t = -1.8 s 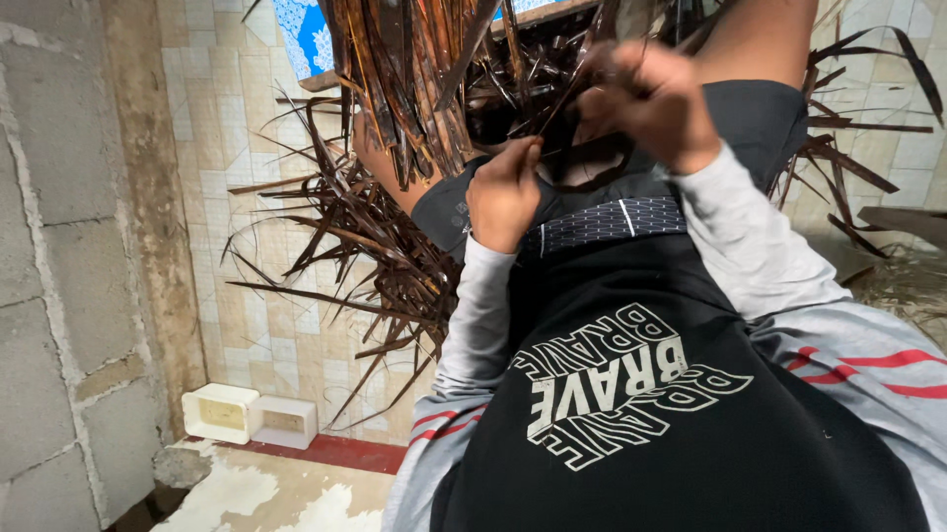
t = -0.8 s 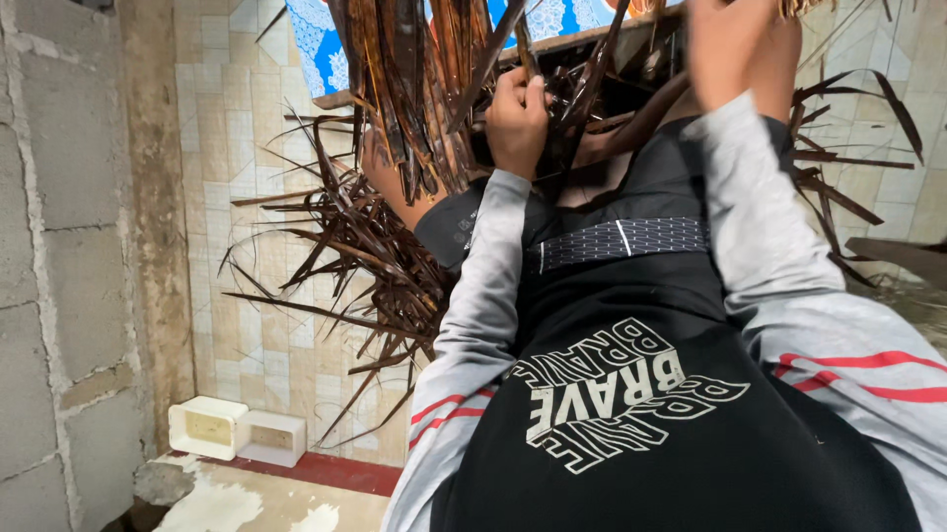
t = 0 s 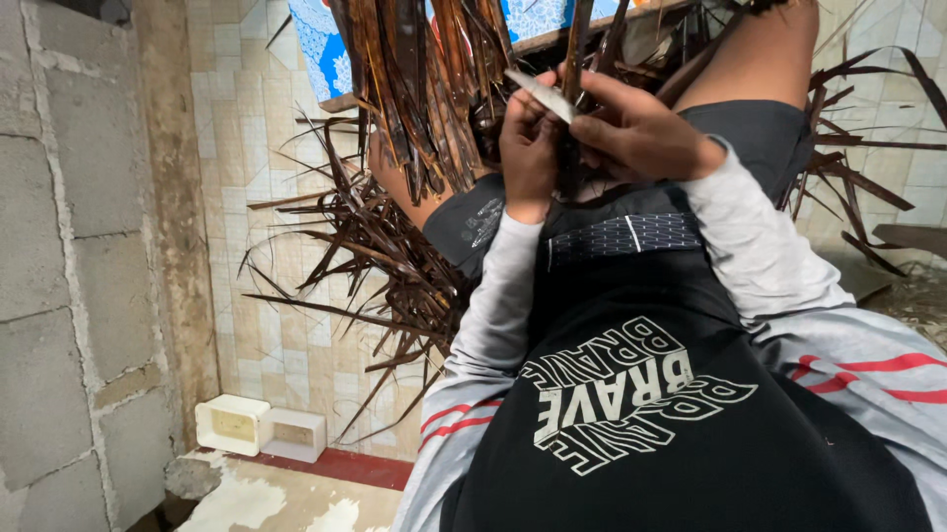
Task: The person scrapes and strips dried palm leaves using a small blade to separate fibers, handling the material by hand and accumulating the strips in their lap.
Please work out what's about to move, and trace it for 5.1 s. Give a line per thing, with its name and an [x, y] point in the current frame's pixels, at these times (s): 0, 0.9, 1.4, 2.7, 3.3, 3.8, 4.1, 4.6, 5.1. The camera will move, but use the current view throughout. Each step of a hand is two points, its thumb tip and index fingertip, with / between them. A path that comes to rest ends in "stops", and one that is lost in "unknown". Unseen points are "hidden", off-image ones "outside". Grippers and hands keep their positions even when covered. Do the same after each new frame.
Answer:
small knife: [559, 106] [609, 68] [600, 61] [572, 71] [575, 71] [569, 67] [574, 70] [598, 44] [635, 42]
dried brown palm leaf: [574, 59] [609, 57] [604, 56] [588, 58] [592, 55] [586, 54] [587, 60] [609, 63] [606, 85]
left hand: [560, 109]/[551, 77] [571, 132]/[568, 105] [542, 130]/[534, 100] [576, 133]/[574, 141] [581, 137]/[580, 162] [562, 117]/[567, 144] [574, 121]/[580, 141] [592, 157]/[591, 166] [585, 161]/[576, 185]
right hand: [573, 127]/[550, 78] [621, 71]/[582, 45] [614, 68]/[578, 55] [589, 98]/[601, 119] [591, 100]/[555, 81] [581, 94]/[548, 75] [585, 95]/[553, 75] [601, 66]/[567, 60] [631, 11]/[603, 22]

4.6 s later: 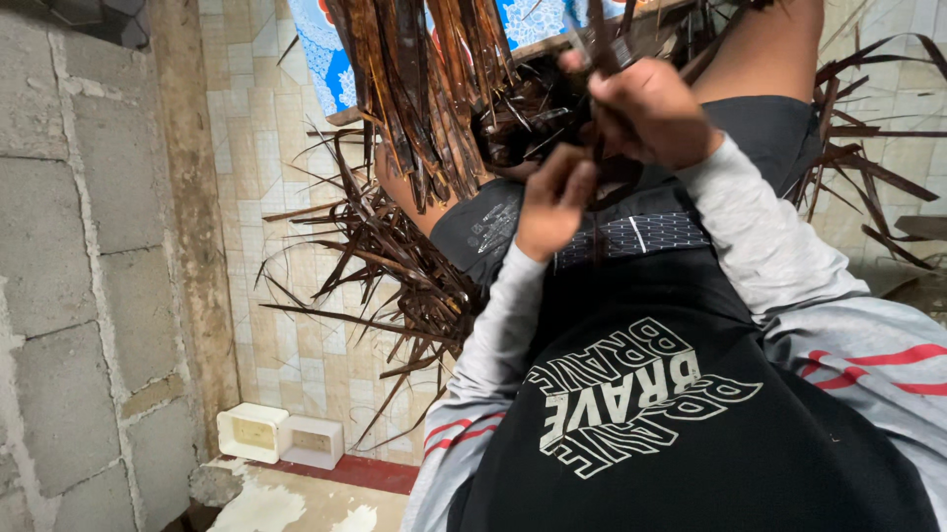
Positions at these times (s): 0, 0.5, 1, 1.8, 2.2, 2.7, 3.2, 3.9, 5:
small knife: [589, 56] [626, 52] [612, 50] [612, 36] [545, 105] [558, 102] [535, 123] [554, 83] [593, 57]
dried brown palm leaf: [601, 74] [599, 95] [582, 96] [571, 92] [544, 78] [538, 74] [544, 82] [560, 92] [595, 99]
left hand: [589, 165]/[589, 174] [582, 170]/[575, 194] [568, 185]/[564, 207] [547, 166]/[560, 161] [540, 127]/[549, 142] [523, 122]/[524, 117] [535, 121]/[537, 115] [548, 132]/[543, 130] [576, 158]/[589, 154]
right hand: [592, 78]/[560, 73] [620, 23]/[594, 34] [594, 2]/[572, 13] [609, 13]/[587, 29] [561, 126]/[525, 110] [566, 125]/[582, 48] [557, 146]/[531, 97] [575, 110]/[547, 97] [603, 76]/[572, 56]

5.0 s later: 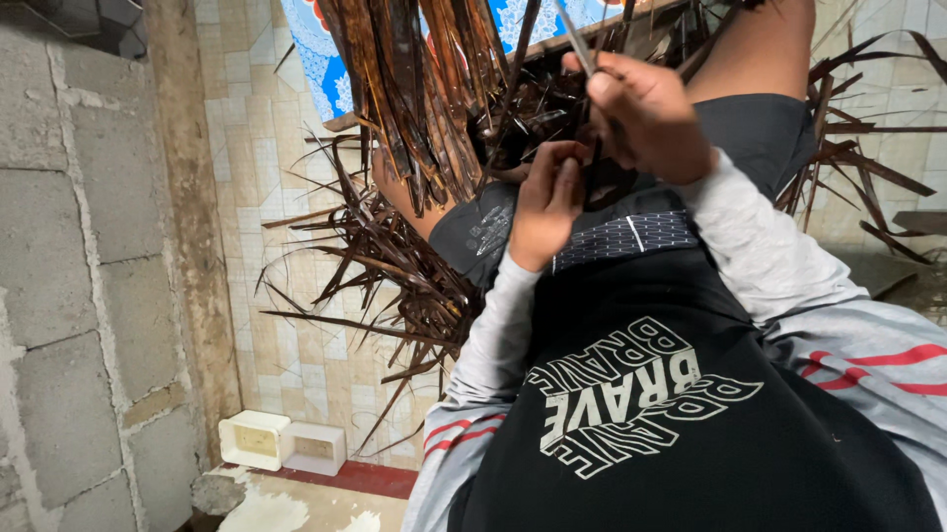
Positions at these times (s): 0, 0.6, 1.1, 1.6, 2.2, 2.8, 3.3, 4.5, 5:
small knife: [586, 62] [616, 55] [626, 61] [608, 48] [549, 99] [626, 36] [568, 44] [623, 16] [570, 58]
dried brown palm leaf: [589, 103] [588, 104] [593, 105] [592, 100] [564, 97] [583, 87] [569, 94] [578, 78] [562, 99]
left hand: [572, 161]/[585, 157] [569, 166]/[582, 183] [569, 177]/[579, 197] [574, 166]/[585, 178] [552, 146]/[558, 161] [554, 182]/[555, 181] [554, 174]/[553, 172] [548, 168]/[552, 168] [543, 164]/[558, 157]
right hand: [596, 80]/[565, 61] [615, 47]/[580, 39] [623, 38]/[587, 32] [610, 51]/[581, 43] [574, 122]/[544, 85] [617, 4]/outside [577, 57]/[552, 62] outside [585, 76]/[554, 61]

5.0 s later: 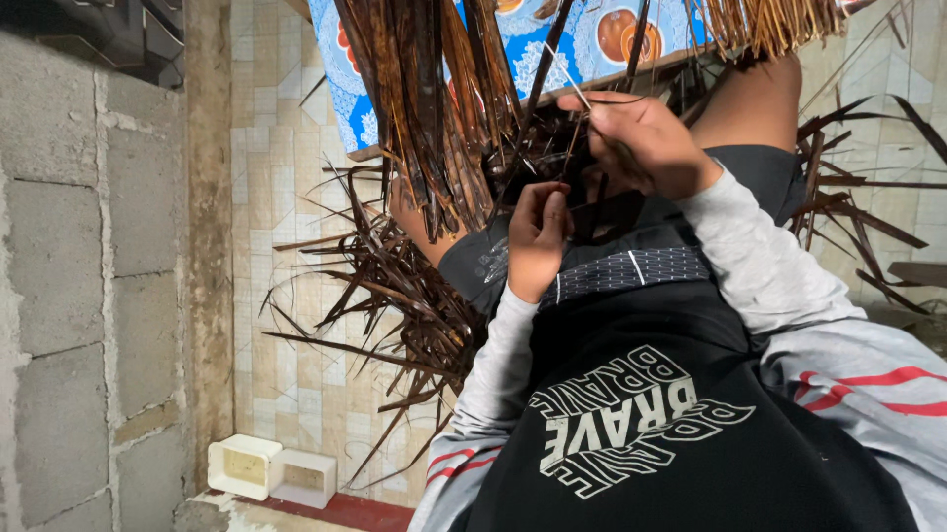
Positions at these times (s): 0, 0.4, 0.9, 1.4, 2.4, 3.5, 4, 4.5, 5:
small knife: [583, 100] [548, 150] [543, 163] [561, 133] [586, 86] [641, 95] [619, 98] [591, 100] [618, 97]
left hand: [554, 194]/[568, 189] [542, 181]/[563, 192] [534, 174]/[546, 178] [547, 185]/[564, 181] [569, 177]/[581, 167] [570, 210]/[583, 206] [569, 204]/[582, 205] [565, 193]/[573, 196] [564, 200]/[575, 203]
right hand: [596, 117]/[568, 102] [572, 169]/[548, 160] [565, 183]/[544, 162] [576, 155]/[545, 138] [594, 96]/[566, 101] [622, 68]/[591, 76] [619, 86]/[586, 67] [602, 113]/[570, 105] [615, 84]/[580, 78]

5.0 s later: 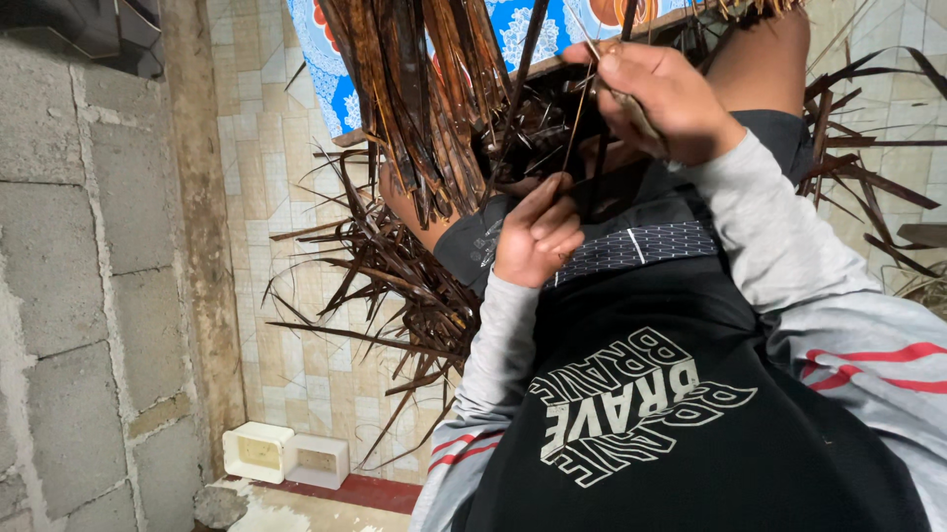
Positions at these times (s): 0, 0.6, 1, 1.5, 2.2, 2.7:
small knife: [607, 71] [591, 59] [616, 65] [632, 77] [544, 118] [540, 131]
dried brown palm leaf: [577, 118] [580, 121] [578, 120] [567, 109] [559, 126] [564, 110]
left hand: [556, 183]/[566, 187] [565, 182]/[575, 188] [567, 181]/[581, 189] [509, 155]/[520, 146] [539, 185]/[536, 173] [545, 152]/[550, 149]
right hand: [603, 57]/[566, 53] [598, 68]/[565, 54] [600, 41]/[573, 40] [619, 50]/[612, 81] [562, 131]/[536, 124] [561, 153]/[539, 133]

